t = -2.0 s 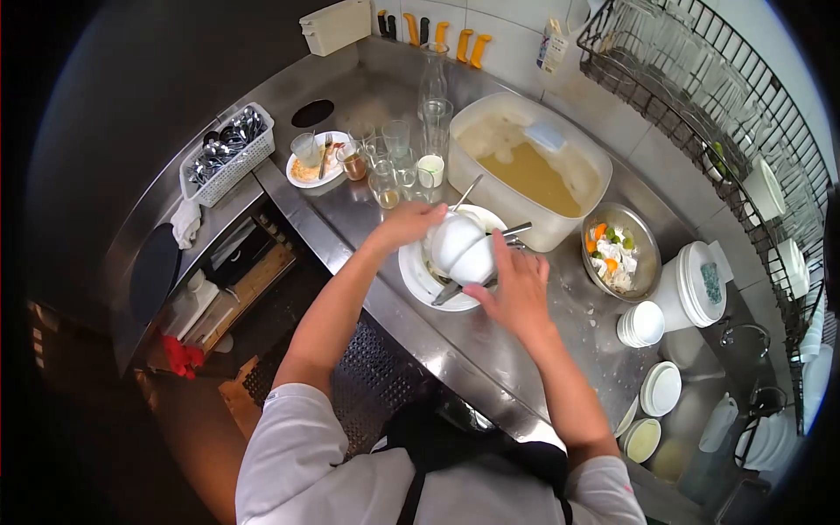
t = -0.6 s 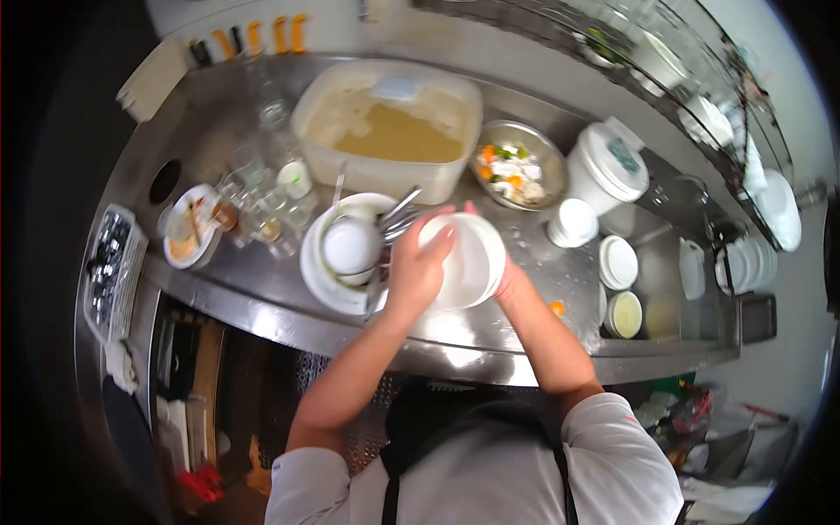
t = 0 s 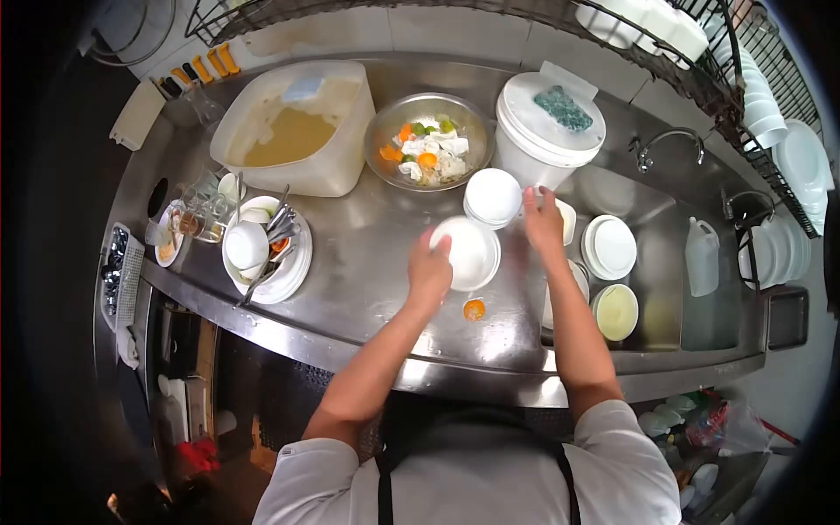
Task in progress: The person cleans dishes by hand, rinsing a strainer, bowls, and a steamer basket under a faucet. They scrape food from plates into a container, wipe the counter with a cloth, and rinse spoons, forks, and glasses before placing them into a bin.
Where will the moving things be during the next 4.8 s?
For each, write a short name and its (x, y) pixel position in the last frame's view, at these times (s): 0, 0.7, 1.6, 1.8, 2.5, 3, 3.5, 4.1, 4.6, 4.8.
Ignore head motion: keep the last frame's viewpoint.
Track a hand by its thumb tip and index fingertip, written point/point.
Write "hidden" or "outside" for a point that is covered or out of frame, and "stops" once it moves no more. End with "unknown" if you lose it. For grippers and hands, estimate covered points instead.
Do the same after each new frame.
small white bowl: (465, 253) (474, 194) (444, 195) (444, 195) hidden hidden hidden hidden hidden hidden
small white bowl: (245, 244) (245, 244) (209, 212) (271, 189) (501, 183) stops
bunch of metal forks and spoons: (278, 230) (278, 230) (278, 230) (278, 230) (278, 230) (258, 243) (263, 244) (258, 196) (204, 243) (204, 263)
left hand: (441, 240)/(432, 232) (456, 180)/(422, 157) (177, 218)/(191, 201) (206, 207)/(217, 181) (242, 201)/(238, 193) (204, 249)/(202, 246) (175, 231)/(216, 258) (219, 256)/(228, 256) (201, 224)/(198, 235) (206, 251)/(204, 258)
right hand: (522, 193)/(532, 197) (530, 184)/(549, 175) (212, 201)/(226, 200) (264, 196)/(271, 182) (285, 228)/(295, 186) (278, 235)/(276, 221) (266, 238)/(269, 234) (260, 236)/(276, 226) (222, 246)/(243, 238) (232, 275)/(258, 250)

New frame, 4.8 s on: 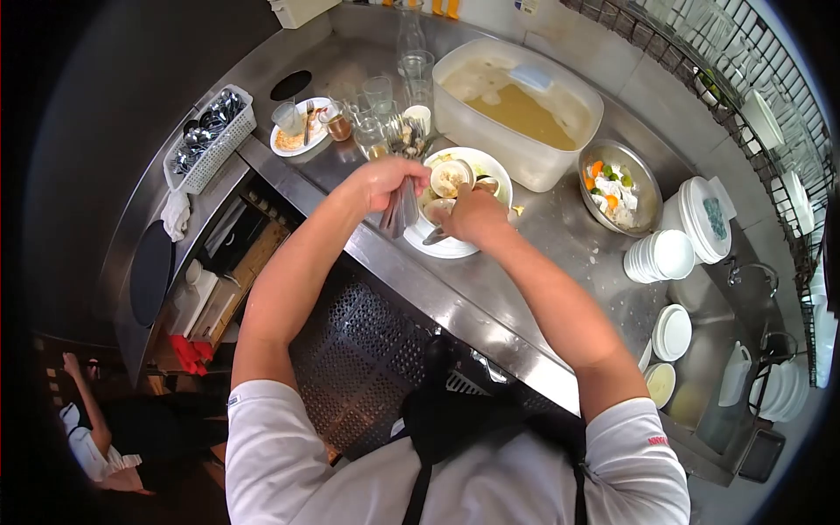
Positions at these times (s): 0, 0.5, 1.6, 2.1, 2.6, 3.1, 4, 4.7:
bunch of metal forks and spoons: (403, 180) (425, 211) (439, 210) (474, 211) (629, 311) (697, 337) (678, 351) (677, 358)
metal ladle: (444, 231) (466, 210) (504, 165) (490, 139) (633, 265) (721, 305) (694, 326) (698, 334)
left hand: (430, 171)/(426, 177) (440, 211)/(444, 211) (455, 197)/(459, 198) (487, 186)/(496, 190) (665, 292)/(660, 305) (723, 340)/(719, 339) (699, 360)/(695, 362) (697, 369)/(694, 368)
right hand: (439, 210)/(472, 200) (488, 218)/(483, 199) (516, 197)/(511, 169) (552, 189)/(556, 161) (677, 344)/(693, 323) (738, 283)/(722, 283) (709, 329)/(704, 327) (713, 330)/(704, 323)

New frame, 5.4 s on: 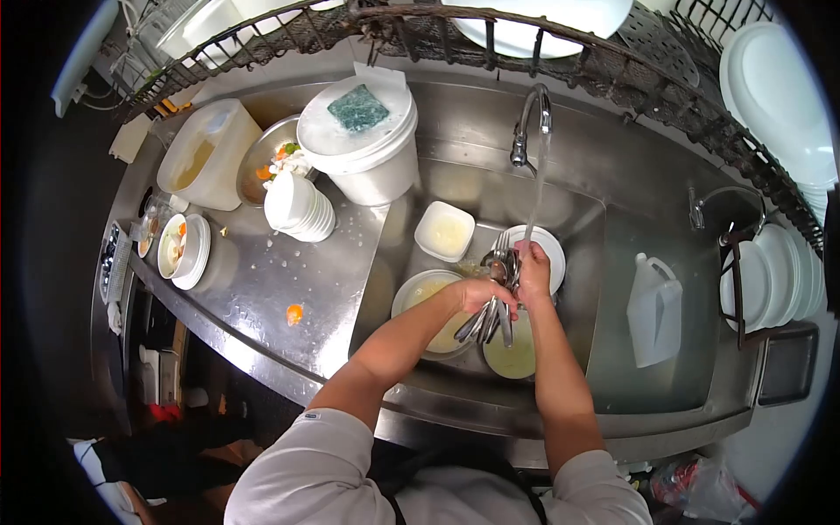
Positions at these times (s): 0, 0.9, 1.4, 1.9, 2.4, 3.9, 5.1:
bunch of metal forks and spoons: (495, 291) (488, 297) (479, 277) (172, 241) (207, 158) hidden hidden
metal ladle: hidden (484, 269) (452, 262) (282, 190) (194, 152) hidden hidden
stack of small white sauce dishes: (177, 244) (177, 244) (177, 244) (177, 244) hidden (174, 251) (141, 233)
left hand: (515, 301)/(518, 300) (504, 315)/(497, 310) (497, 289)/(499, 278) (162, 222)/(175, 203) (216, 165)/(215, 165) (157, 250)/(158, 236) (131, 228)/(143, 216)
right hand: (522, 243)/(516, 244) (522, 247)/(524, 235) (545, 238)/(532, 236) (553, 288)/(551, 292) (315, 268)/(329, 270) (185, 243)/(183, 235) (132, 220)/(142, 218)

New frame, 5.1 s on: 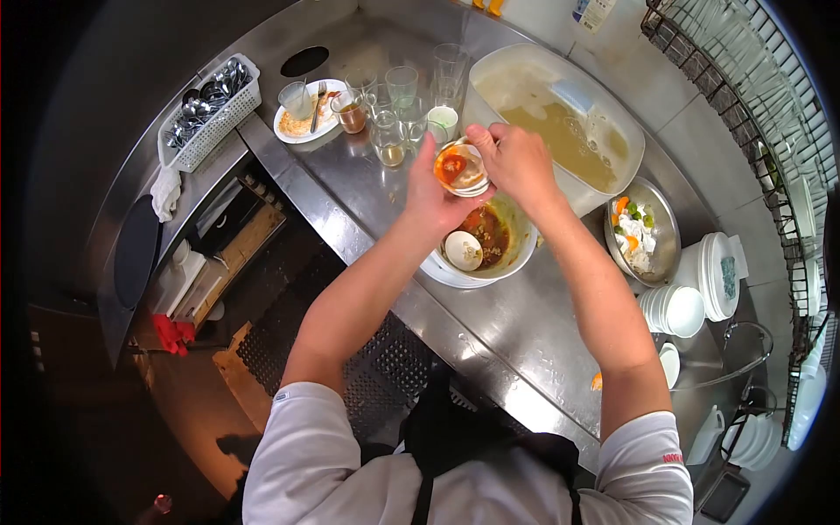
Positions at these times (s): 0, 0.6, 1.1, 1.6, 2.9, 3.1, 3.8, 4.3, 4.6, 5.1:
stack of small white sauce dishes: (462, 168) (426, 172) (651, 313) (704, 394) (683, 391) stops
left hand: (428, 133)/(474, 138) (381, 141)/(432, 143) (642, 276)/(651, 282) (713, 380)/(709, 386) (697, 383)/(693, 386) (695, 382)/(689, 385) stops
right hand: (474, 136)/(491, 150) (481, 248)/(476, 237) (675, 302)/(680, 302) (711, 395)/(712, 380) (693, 384)/(689, 381) (698, 387)/(692, 383) (697, 383)/(687, 379) (691, 380)/(685, 374) (696, 384)/(692, 377) (694, 387)/(692, 382)

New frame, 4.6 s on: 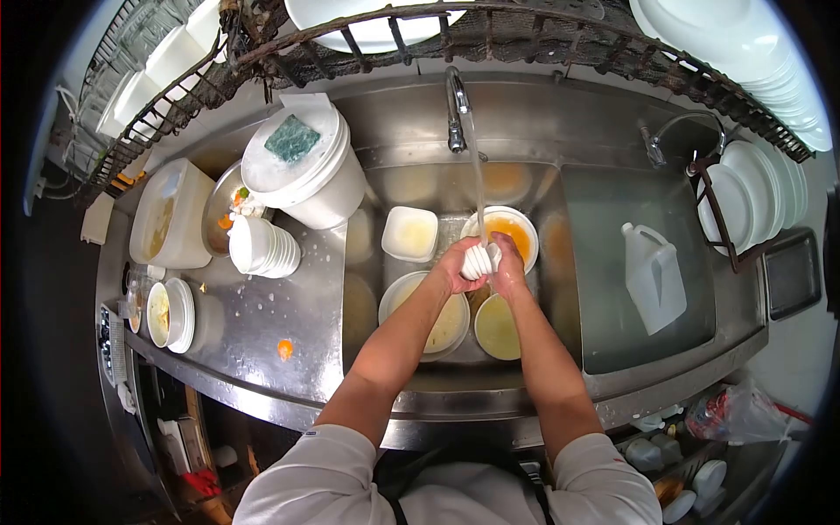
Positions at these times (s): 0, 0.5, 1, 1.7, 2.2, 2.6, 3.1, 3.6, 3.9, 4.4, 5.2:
stack of small white sauce dishes: (480, 260) (478, 266) (484, 262) (499, 255) (481, 256) (483, 266) (478, 264) (478, 264) (483, 262) (403, 244) (276, 158)
green scouring pad: (291, 139) (291, 139) (291, 139) (291, 139) (291, 139) (291, 139) (291, 139) (291, 139) (291, 139) (291, 139) (280, 122)
translucent plastic bucket cover: (290, 144) (290, 144) (290, 144) (290, 144) (290, 144) (290, 144) (290, 144) (290, 144) (290, 144) (290, 144) (292, 110)
left hand: (478, 239)/(485, 245) (481, 241)/(488, 247) (482, 239)/(491, 246) (500, 233)/(504, 237) (468, 235)/(481, 244) (483, 248)/(490, 253) (481, 245)/(488, 248) (483, 243)/(489, 249) (483, 244)/(489, 249) (410, 237)/(398, 226) (269, 159)/(262, 143)
right hand: (494, 237)/(486, 233) (490, 244)/(487, 239) (497, 242)/(496, 237) (504, 242)/(504, 234) (514, 233)/(492, 231) (504, 242)/(492, 241) (489, 248)/(483, 242) (497, 243)/(490, 234) (506, 240)/(491, 234) (419, 230)/(409, 210) (285, 156)/(290, 137)

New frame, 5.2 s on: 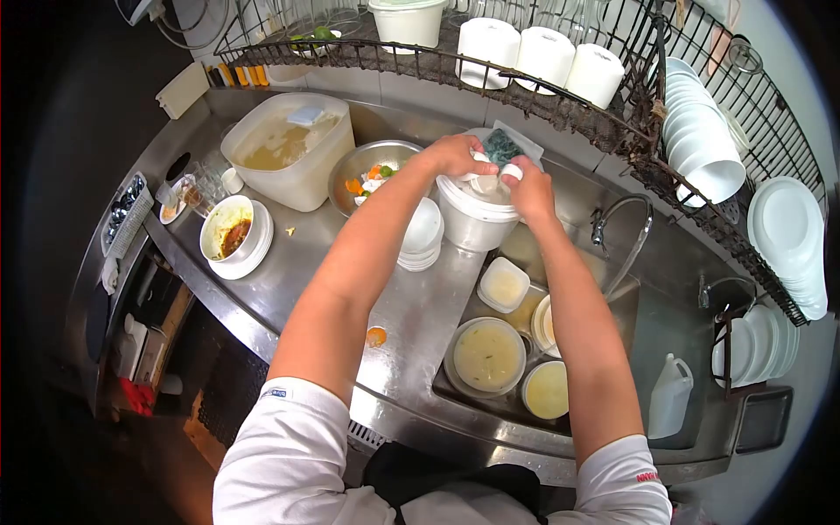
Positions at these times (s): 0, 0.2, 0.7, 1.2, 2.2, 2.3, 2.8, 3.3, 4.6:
large white bowl with sauce residue: (228, 230) (228, 230) (228, 230) (228, 230) (277, 253) (294, 265) (469, 349) (563, 323) (391, 150)
crumpled white napkin: hidden hidden hidden hidden hidden hidden (358, 305) (396, 337) (207, 328)
left hand: (496, 174)/(476, 152) (502, 173)/(478, 149) (463, 174)/(464, 157) (475, 179)/(466, 156) (215, 252)/(231, 246) (227, 252)/(251, 246) (356, 282)/(363, 291) (396, 314)/(401, 321) (202, 311)/(213, 315)
right hand: (505, 180)/(512, 166) (503, 178)/(505, 164) (503, 187)/(503, 183) (523, 206)/(529, 191) (283, 272)/(289, 267) (298, 287)/(298, 285) (485, 380)/(478, 379) (561, 349)/(555, 345) (393, 176)/(401, 176)

